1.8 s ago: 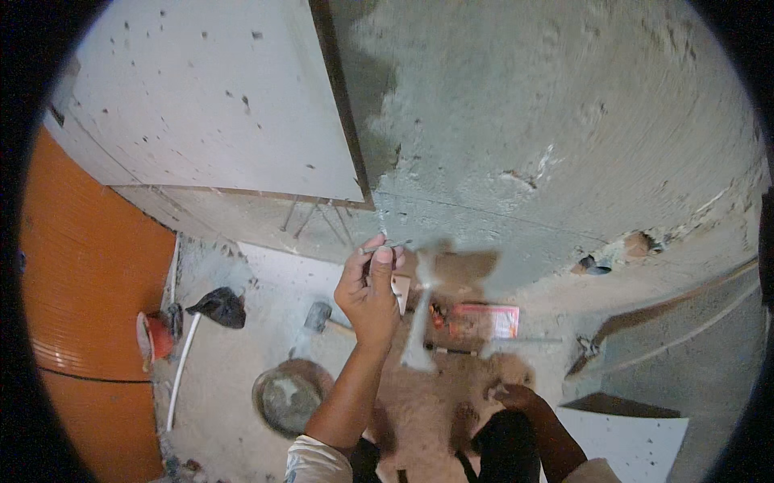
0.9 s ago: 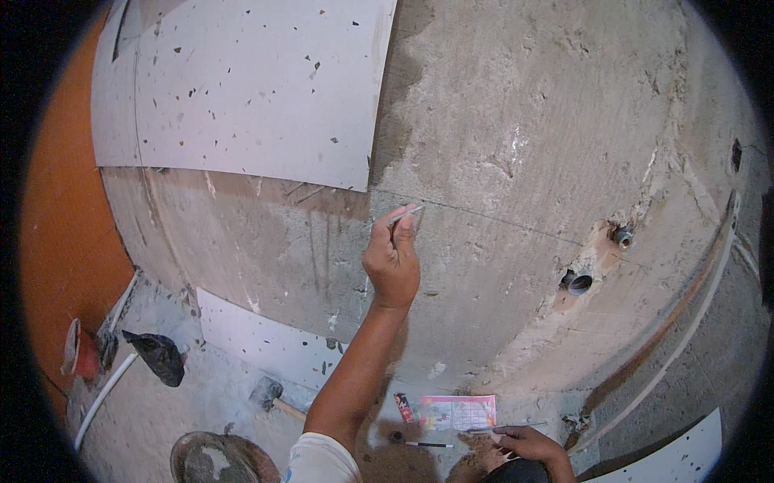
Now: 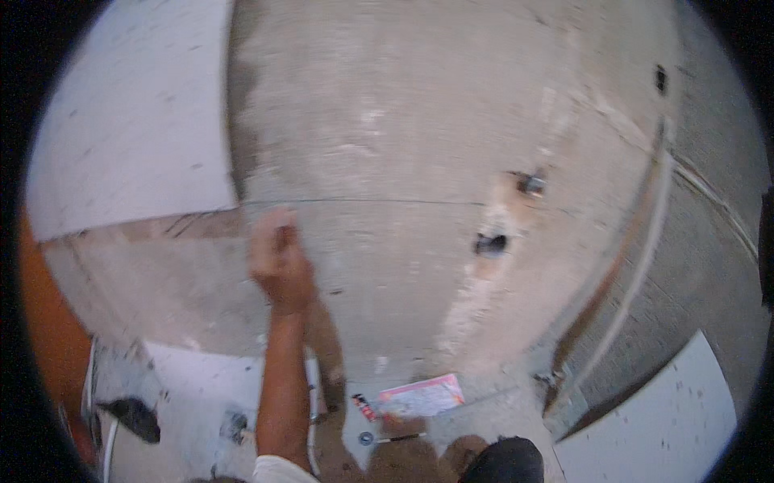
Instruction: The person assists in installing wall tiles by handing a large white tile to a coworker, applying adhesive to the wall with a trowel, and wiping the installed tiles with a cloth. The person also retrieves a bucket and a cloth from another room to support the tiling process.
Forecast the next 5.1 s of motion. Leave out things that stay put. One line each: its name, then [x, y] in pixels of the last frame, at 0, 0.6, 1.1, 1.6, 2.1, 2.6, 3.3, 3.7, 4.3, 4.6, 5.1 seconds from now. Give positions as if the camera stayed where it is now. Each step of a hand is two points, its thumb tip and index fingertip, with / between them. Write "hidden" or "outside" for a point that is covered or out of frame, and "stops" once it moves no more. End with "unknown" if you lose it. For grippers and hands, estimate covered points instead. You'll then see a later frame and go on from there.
claw hammer with wooden handle: hidden hidden [454, 314] [367, 273] [348, 266] [348, 270] [334, 295] [336, 293] [342, 284] [366, 272] [379, 273]
left hand: [288, 223]/[283, 213] [285, 222]/[277, 210] [301, 215]/[294, 203] [309, 221]/[301, 208] [300, 226]/[291, 214] [299, 219]/[321, 221] [299, 215]/[315, 220] [302, 215]/[318, 219] [303, 211]/[319, 214] [301, 215]/[312, 218] [305, 228]/[243, 224]
right hand: [487, 434]/[486, 441] [487, 447]/[488, 451] [466, 350]/[467, 352] [373, 315]/[384, 318] [356, 303]/[370, 305] [353, 307]/[369, 310] [338, 323]/[364, 317] [337, 319]/[361, 311] [341, 310]/[365, 303] [364, 301]/[376, 299] [377, 307]/[388, 304]

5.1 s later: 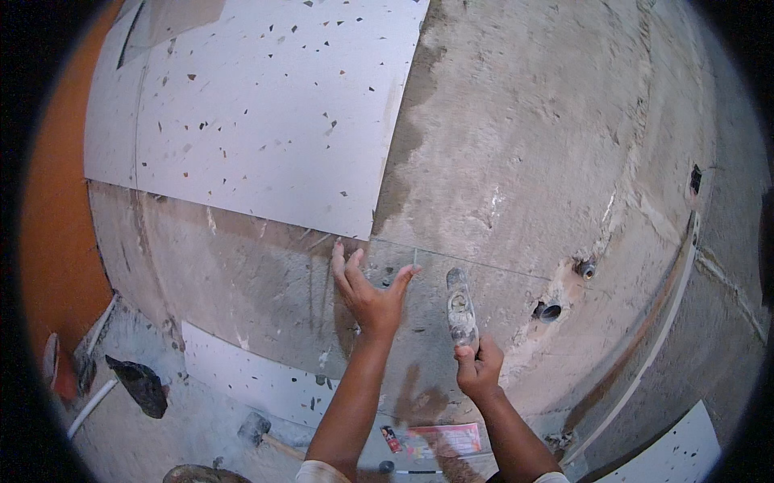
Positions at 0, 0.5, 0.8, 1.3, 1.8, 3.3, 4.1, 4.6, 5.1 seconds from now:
claw hammer with wooden handle: [462, 319] [420, 329] [424, 325] [425, 317] [430, 333] [441, 313] [445, 318] stops
right hand: [457, 345]/[463, 345] [428, 350]/[444, 340] [425, 344]/[443, 338] [428, 340]/[445, 333] [438, 351]/[457, 336] [443, 338]/[459, 332] stops

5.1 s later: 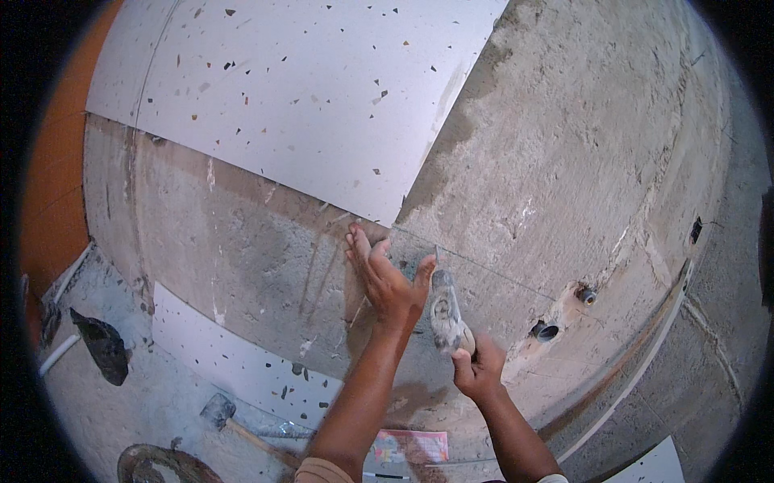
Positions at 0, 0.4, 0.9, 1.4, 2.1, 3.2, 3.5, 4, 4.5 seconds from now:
claw hammer with wooden handle: [453, 326] [452, 314] [454, 312] [491, 364] [487, 366] [472, 364] [452, 332] [455, 316] [451, 448]
left hand: [435, 258]/[382, 240] [436, 259]/[382, 240] [435, 258]/[381, 239] [428, 276]/[413, 251] [404, 281]/[408, 248] [417, 290]/[417, 243] [421, 288]/[422, 248] [425, 289]/[426, 247] [448, 240]/[438, 234]
right hand: [449, 341]/[460, 339] [448, 342]/[461, 339] [453, 339]/[464, 338] [475, 387]/[479, 384] [468, 388]/[471, 386] [458, 384]/[463, 378] [444, 356]/[456, 351] [449, 342]/[461, 339] [457, 459]/[466, 456]

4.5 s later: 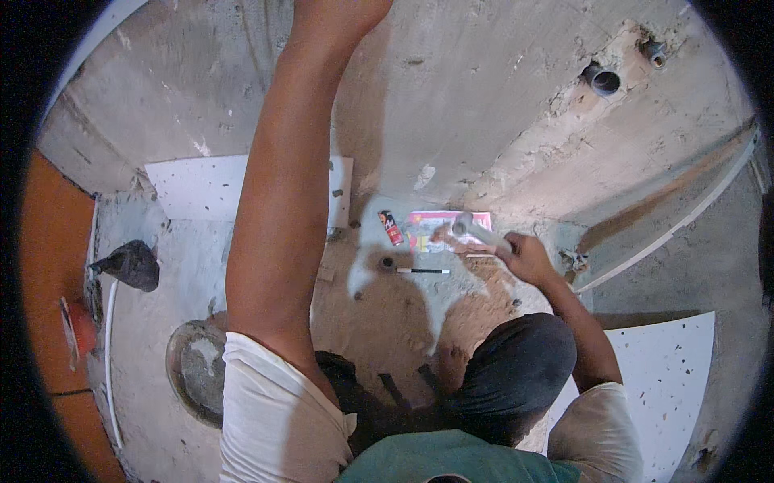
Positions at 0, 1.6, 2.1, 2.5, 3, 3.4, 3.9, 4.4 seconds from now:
claw hammer with wooden handle: [483, 234] [418, 288] [438, 288] [449, 289] [472, 342] [472, 342] [472, 342] hidden
left hand: outside outside [368, 5]/outside unknown
right hand: [494, 251]/[505, 248] [456, 262]/[447, 229] [459, 255]/[449, 229] [450, 284]/[440, 270] [544, 335]/[536, 306] [594, 198]/[602, 205] [515, 304]/[543, 289] [121, 479]/[130, 465]

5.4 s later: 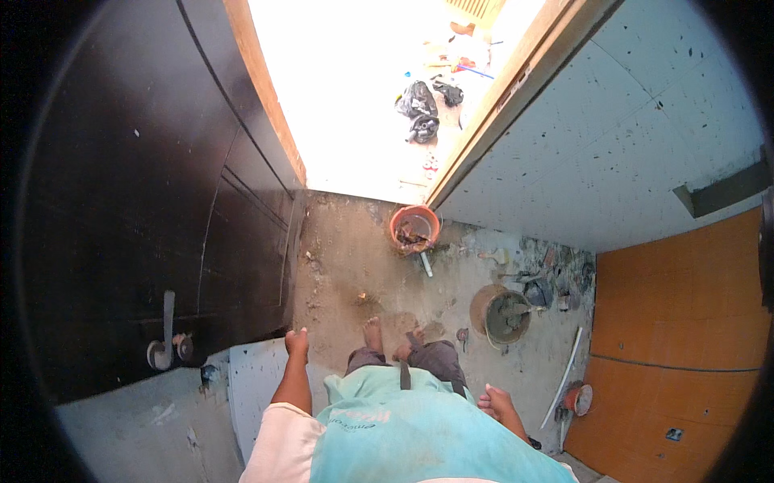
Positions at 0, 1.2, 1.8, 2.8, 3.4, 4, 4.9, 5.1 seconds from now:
left hand: [306, 330]/[295, 332] [288, 215]/[285, 221] [302, 219]/[297, 226] [317, 113]/[311, 122] [314, 132]/[308, 134] [394, 70]/[387, 73] [473, 105]/[469, 109] [475, 103]/[472, 106]
right hand: [485, 388]/[483, 391] [427, 354]/[418, 363] [450, 328]/[438, 338] [445, 180]/[441, 191] [444, 148]/[451, 154] [444, 141]/[435, 146] [302, 123]/[291, 125] [318, 110]/[307, 108]

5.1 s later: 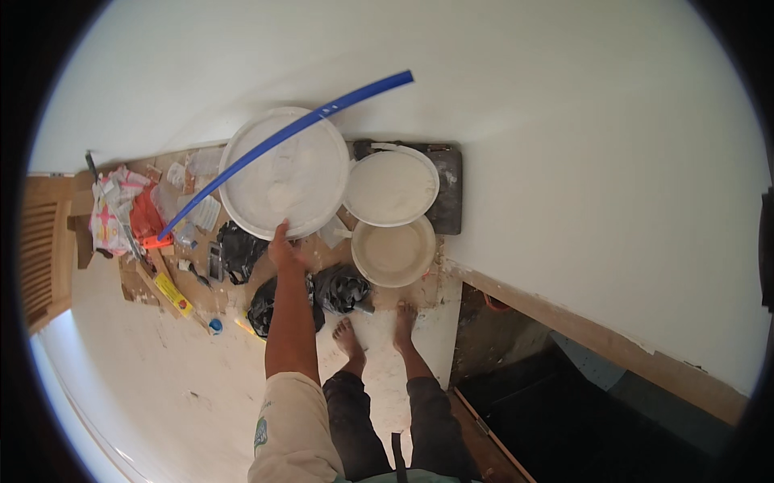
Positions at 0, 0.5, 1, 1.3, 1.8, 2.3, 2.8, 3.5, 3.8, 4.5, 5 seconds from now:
large white lidded bucket: [284, 174] [286, 214] [409, 356] [511, 418] [620, 403] [666, 352] [686, 286] [687, 161] [672, 117] [614, 36] [546, 10]
left hand: [284, 221]/[282, 220] [272, 273]/[269, 267] [340, 407]/[329, 383] [451, 452]/[441, 429] [588, 415]/[579, 400] [655, 355]/[644, 340] [678, 292]/[669, 280] [678, 177]/[671, 173] [667, 135]/[659, 132] [613, 58]/[608, 62] [553, 34]/[539, 38]
right hand: [494, 462]/[491, 469] [473, 462]/[467, 471] [457, 464]/[448, 469] [522, 437]/[504, 435] [611, 413]/[600, 409] [657, 375]/[649, 366] [684, 305]/[676, 298] [678, 220]/[672, 223] [660, 215]/[656, 222] [661, 128]/[659, 131] [659, 130]/[657, 135]

